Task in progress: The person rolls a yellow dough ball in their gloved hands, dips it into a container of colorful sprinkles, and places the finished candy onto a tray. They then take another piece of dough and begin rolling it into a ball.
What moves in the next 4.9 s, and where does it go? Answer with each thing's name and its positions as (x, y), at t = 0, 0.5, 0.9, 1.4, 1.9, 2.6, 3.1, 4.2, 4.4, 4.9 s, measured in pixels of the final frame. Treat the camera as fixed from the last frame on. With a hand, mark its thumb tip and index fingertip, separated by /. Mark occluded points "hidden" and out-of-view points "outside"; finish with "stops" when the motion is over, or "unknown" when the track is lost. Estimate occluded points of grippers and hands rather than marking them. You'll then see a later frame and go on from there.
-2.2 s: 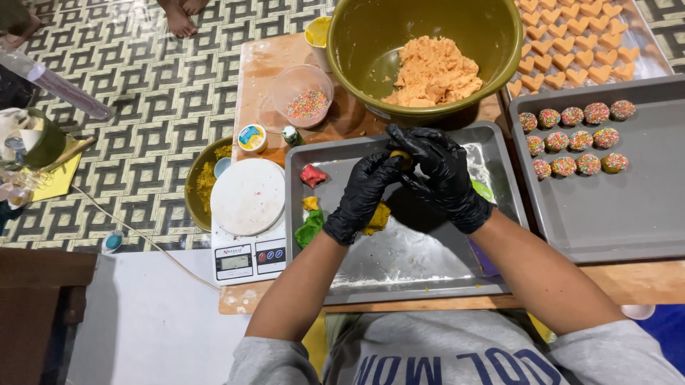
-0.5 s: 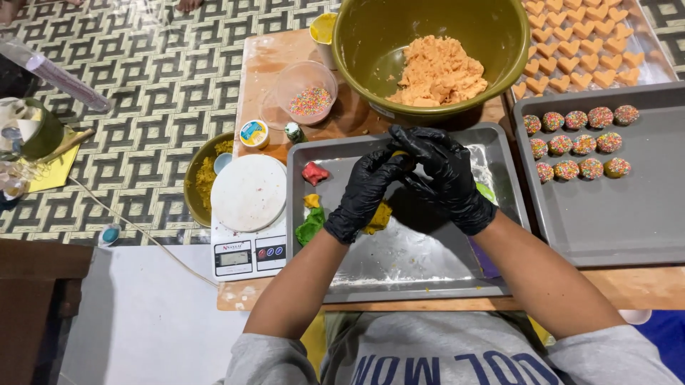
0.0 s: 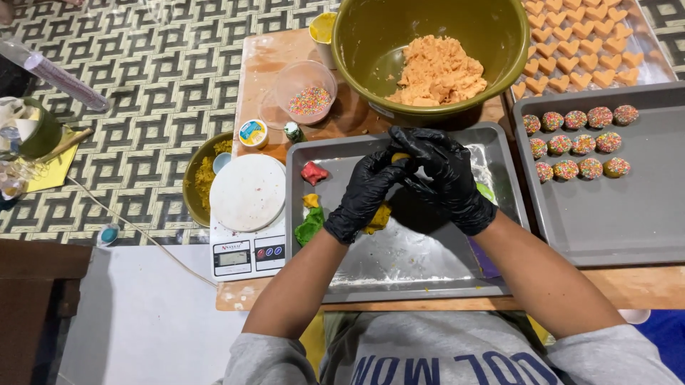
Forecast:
left hand: (412, 157)/(412, 152) (404, 158)/(409, 159) (385, 143)/(406, 147) (408, 156)/(409, 155) (418, 159)/(416, 153) (404, 153)/(403, 155) (404, 154)/(407, 152) (403, 156)/(411, 152) (407, 158)/(408, 154) (399, 141)/(406, 132)
right hand: (393, 169)/(397, 134) (395, 173)/(405, 129) (401, 168)/(414, 122) (396, 172)/(412, 122) (402, 162)/(412, 124) (408, 153)/(408, 113) (397, 172)/(406, 130) (403, 171)/(417, 121) (398, 175)/(409, 122) (392, 173)/(409, 117)

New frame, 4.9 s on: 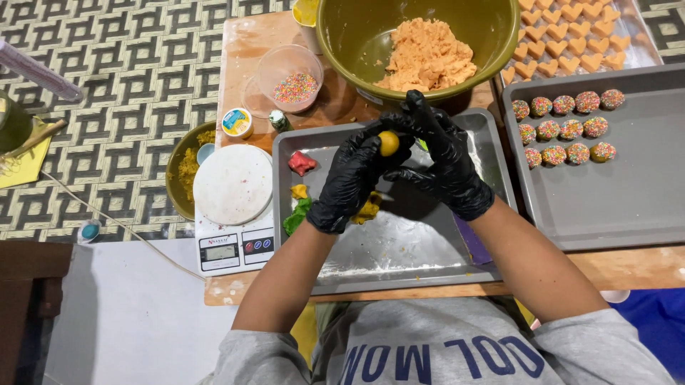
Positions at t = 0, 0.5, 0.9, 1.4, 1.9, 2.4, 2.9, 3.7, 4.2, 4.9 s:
yellow dough ball: (387, 142) (394, 142) (389, 139) (386, 137) (401, 132) (376, 98) (288, 83) (289, 91) (285, 87) (268, 32)
left hand: (389, 127)/(395, 118) (389, 138)/(396, 124) (389, 139)/(388, 128) (389, 136)/(392, 127) (387, 136)/(390, 126) (407, 167)/(403, 152) (411, 169)/(404, 160) (408, 173)/(404, 162) (406, 171)/(404, 158) (406, 177)/(407, 163)
right hand: (381, 161)/(398, 102) (391, 155)/(397, 125) (383, 150)/(388, 126) (389, 148)/(390, 130) (399, 140)/(406, 109) (379, 103)/(374, 78) (289, 78)/(290, 71) (310, 83)/(305, 87) (286, 87)/(294, 84) (274, 29)/(269, 27)

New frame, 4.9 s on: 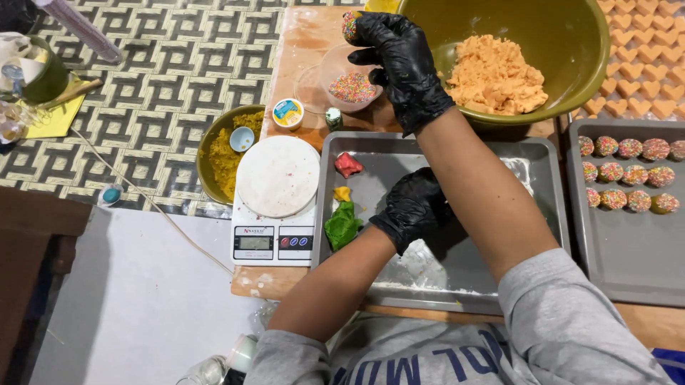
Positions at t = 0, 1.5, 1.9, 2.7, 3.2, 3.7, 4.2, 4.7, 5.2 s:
yellow dough ball: (353, 27) outside outside outside outside outside outside outside (681, 169)
right hand: (362, 25)/(354, 22) outside outside outside outside outside (684, 169)/outside outside (677, 165)/(674, 163)

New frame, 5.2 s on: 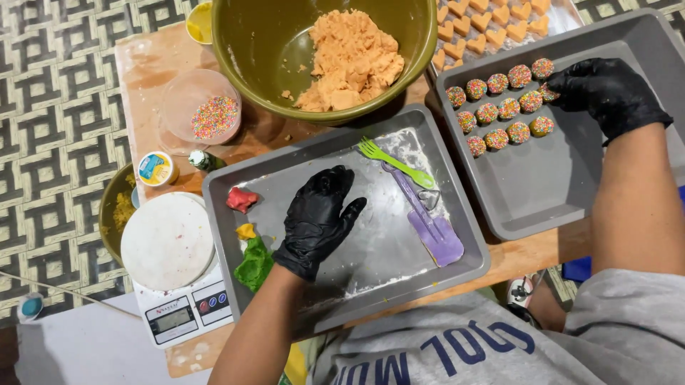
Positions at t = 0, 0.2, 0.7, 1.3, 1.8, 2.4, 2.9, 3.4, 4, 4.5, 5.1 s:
left hand: (361, 201)/(351, 170) (362, 200)/(352, 169) (363, 201)/(354, 167) (364, 196)/(359, 174) (361, 199)/(350, 172) (362, 200)/(353, 170) (250, 154)/(264, 142) (311, 152)/(307, 146) (322, 160)/(322, 151) (324, 162)/(325, 155) (325, 159)/(329, 148)
right hand: (552, 81)/(550, 80) (554, 80)/(552, 79) (565, 69)/(561, 70) (350, 21)/(345, 24) (262, 51)/(248, 57) (364, 80)/(341, 66) (303, 185)/(287, 163) (305, 234)/(305, 215) (334, 228)/(347, 217) (327, 243)/(325, 236) (322, 191)/(311, 155)

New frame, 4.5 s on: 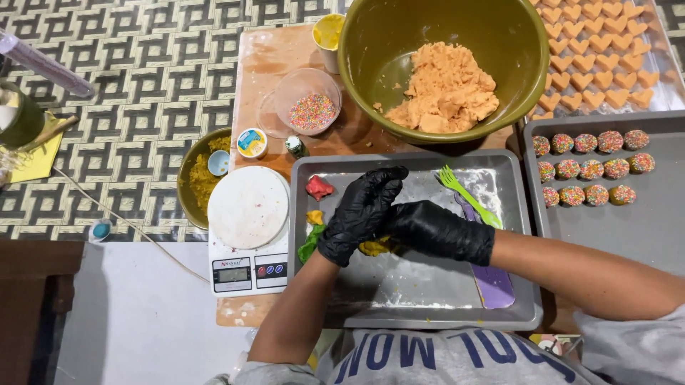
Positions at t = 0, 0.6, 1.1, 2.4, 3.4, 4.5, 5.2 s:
small piece of yellow dough: hidden (410, 197) (400, 190) (396, 176) (400, 186) (403, 186) (402, 192)
left hand: (403, 180)/(404, 173) (404, 177)/(409, 168) (407, 183)/(409, 169) (400, 174)/(394, 159) (403, 178)/(403, 170) (416, 187)/(406, 170) (415, 191)/(407, 178)
right hand: (382, 252)/(381, 245) (401, 205)/(400, 171) (409, 191)/(406, 185) (412, 185)/(412, 175) (419, 195)/(417, 196) (411, 190)/(416, 180) (406, 200)/(410, 190)

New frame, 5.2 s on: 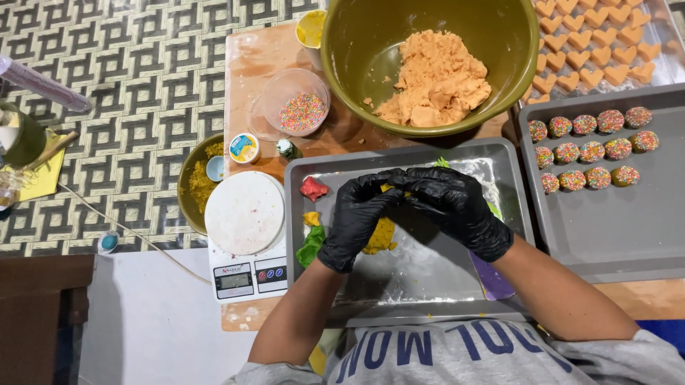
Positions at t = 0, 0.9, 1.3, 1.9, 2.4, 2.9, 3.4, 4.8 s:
small piece of yellow dough: (394, 189) (420, 177) (413, 174) (396, 190) (401, 194) (420, 173) (401, 184) (361, 172)
scrap of yellow dough: hidden (386, 178) (382, 177) hidden hidden (388, 221) hidden hidden
left hand: (408, 186)/(400, 174) (395, 179)/(389, 167) (388, 179)/(383, 163) (399, 192)/(390, 177) (403, 196)/(396, 184) (408, 224)/(400, 206) (409, 194)/(395, 170) (351, 167)/(363, 151)
right hand: (398, 197)/(401, 187) (411, 186)/(418, 161) (409, 182)/(417, 157) (397, 195)/(400, 182) (405, 198)/(410, 187) (419, 179)/(417, 155) (408, 193)/(408, 176) (415, 188)/(417, 172)

